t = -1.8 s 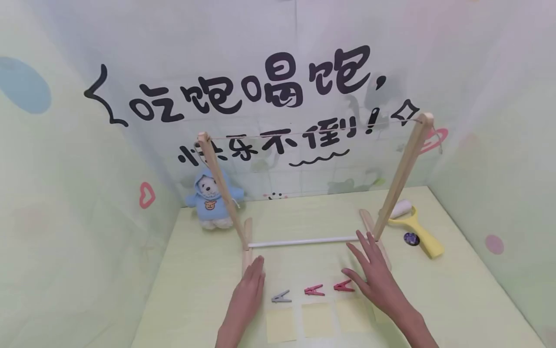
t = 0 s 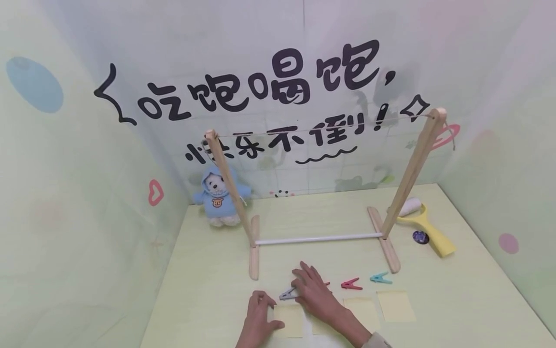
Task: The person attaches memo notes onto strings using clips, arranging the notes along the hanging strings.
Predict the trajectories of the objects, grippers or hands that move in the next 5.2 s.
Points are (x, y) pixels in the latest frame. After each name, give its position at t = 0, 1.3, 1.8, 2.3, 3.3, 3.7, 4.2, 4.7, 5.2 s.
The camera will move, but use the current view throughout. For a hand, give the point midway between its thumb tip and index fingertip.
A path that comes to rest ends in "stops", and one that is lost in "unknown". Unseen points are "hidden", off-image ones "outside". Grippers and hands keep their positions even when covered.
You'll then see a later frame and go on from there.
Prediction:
gray clothespin: (288, 294) (294, 281) (301, 255) (304, 206) (281, 123) (276, 125) (267, 130) (266, 135) (265, 137)
yellow memo note: (288, 322) (283, 305) (282, 286) (276, 227) (273, 154) stops
left hand: (282, 317) (275, 306) (273, 285) (264, 228) (259, 151) (258, 148) (257, 149) (259, 152) (261, 154)
right hand: (297, 296) (296, 283) (300, 258) (308, 206) (282, 115) (277, 118) (267, 124) (264, 129) (295, 134)

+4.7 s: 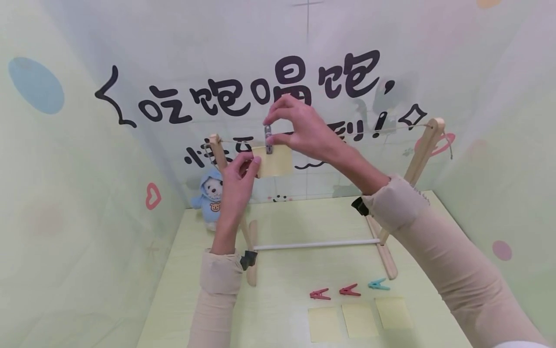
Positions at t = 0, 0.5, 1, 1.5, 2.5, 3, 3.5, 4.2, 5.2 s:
red clothespin: (319, 295) (319, 295) (319, 295) (319, 295) (319, 295) (321, 293) (320, 293) (322, 292) (331, 287)
left hand: (261, 157) (263, 159) (265, 160) (259, 182) (313, 314) (318, 322) (315, 321) (312, 316) (309, 313)
right hand: (268, 134) (299, 140) (358, 199) (382, 249) (360, 268) (329, 292) (329, 298) (330, 296) (329, 284)

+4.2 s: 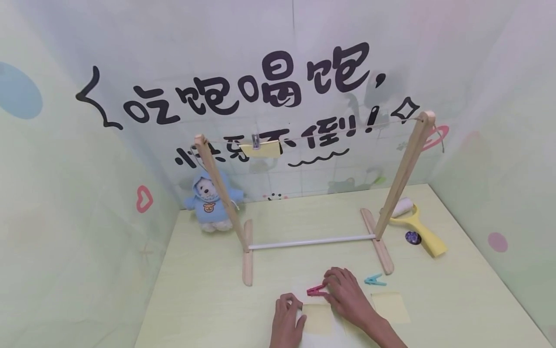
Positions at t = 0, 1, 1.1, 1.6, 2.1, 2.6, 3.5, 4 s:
red clothespin: (317, 291) (326, 286) (327, 285) (335, 263) (343, 191) (336, 147) (313, 129) (303, 134)
yellow memo note: (318, 320) (314, 317) (314, 316) (317, 303) (315, 230) (311, 179) (309, 156) (309, 156)
left hand: (308, 314) (305, 312) (306, 313) (308, 296) (304, 229) (299, 176) (296, 153) (296, 153)
right hand: (326, 294) (324, 283) (326, 282) (336, 261) (349, 188) (343, 137) (313, 118) (303, 125)

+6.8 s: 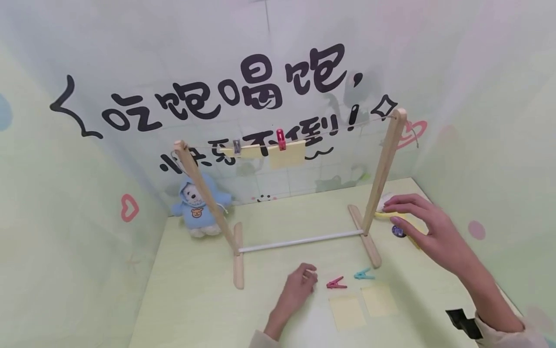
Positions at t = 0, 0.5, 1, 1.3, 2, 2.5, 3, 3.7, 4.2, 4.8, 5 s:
red clothespin: (336, 283) (336, 283) (338, 283) (337, 283) (336, 281) (334, 277) (334, 276) (343, 270) (351, 232) (348, 148) (347, 124)
yellow memo note: (347, 312) (347, 312) (347, 311) (345, 311) (341, 310) (336, 300) (328, 298) (331, 294) (329, 257) (333, 180) (332, 166)
left hand: (318, 274) (334, 297) (337, 302) (336, 305) (333, 306) (329, 296) (322, 293) (323, 289) (319, 257) (322, 180) (321, 166)
right hand: (390, 220) (356, 262) (344, 282) (345, 283) (343, 283) (345, 279) (340, 276) (344, 267) (353, 233) (355, 144) (351, 117)

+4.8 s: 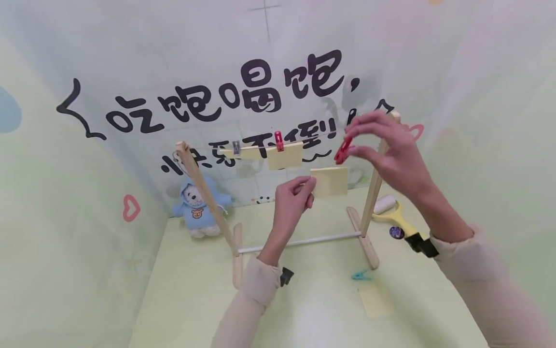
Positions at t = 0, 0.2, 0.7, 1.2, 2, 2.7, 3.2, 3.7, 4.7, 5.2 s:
red clothespin: (343, 150) (343, 127) (329, 124) (325, 131) (321, 134) stops
yellow memo note: (329, 182) (329, 167) (327, 156) (328, 154) (326, 156) (326, 154) stops
yellow memo note: (376, 302) (376, 302) (376, 302) (376, 302) (376, 302) (376, 302) (376, 302) (376, 302) (367, 294) (365, 296)
left hand: (319, 181) (318, 167) (315, 157) (315, 152) (314, 154) (316, 159) (329, 193) (371, 295) (371, 302) (371, 303)
right hand: (350, 146) (346, 120) (329, 113) (325, 122) (322, 124) (412, 171) (408, 225) (391, 253) (369, 272) (368, 277)

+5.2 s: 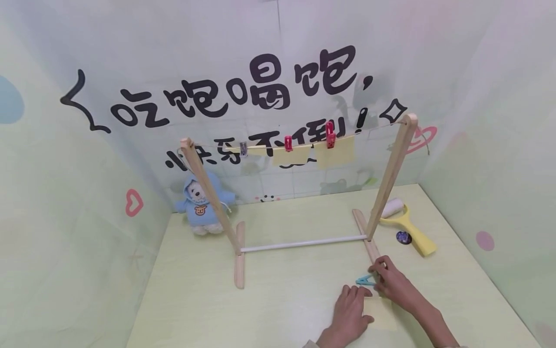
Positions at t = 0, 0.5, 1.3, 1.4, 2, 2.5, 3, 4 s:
turquoise clothespin: (366, 280) (366, 280) (371, 267) (374, 261) (400, 212) (403, 137) (391, 118) (377, 126)
yellow memo note: (381, 313) (377, 313) (380, 301) (381, 298) (366, 229) (376, 179) (377, 163) (375, 152)
left hand: (376, 310) (373, 308) (373, 298) (373, 296) (358, 235) (361, 178) (364, 159) (365, 147)
right hand: (373, 282) (373, 283) (378, 262) (381, 258) (412, 205) (413, 126) (398, 109) (382, 120)

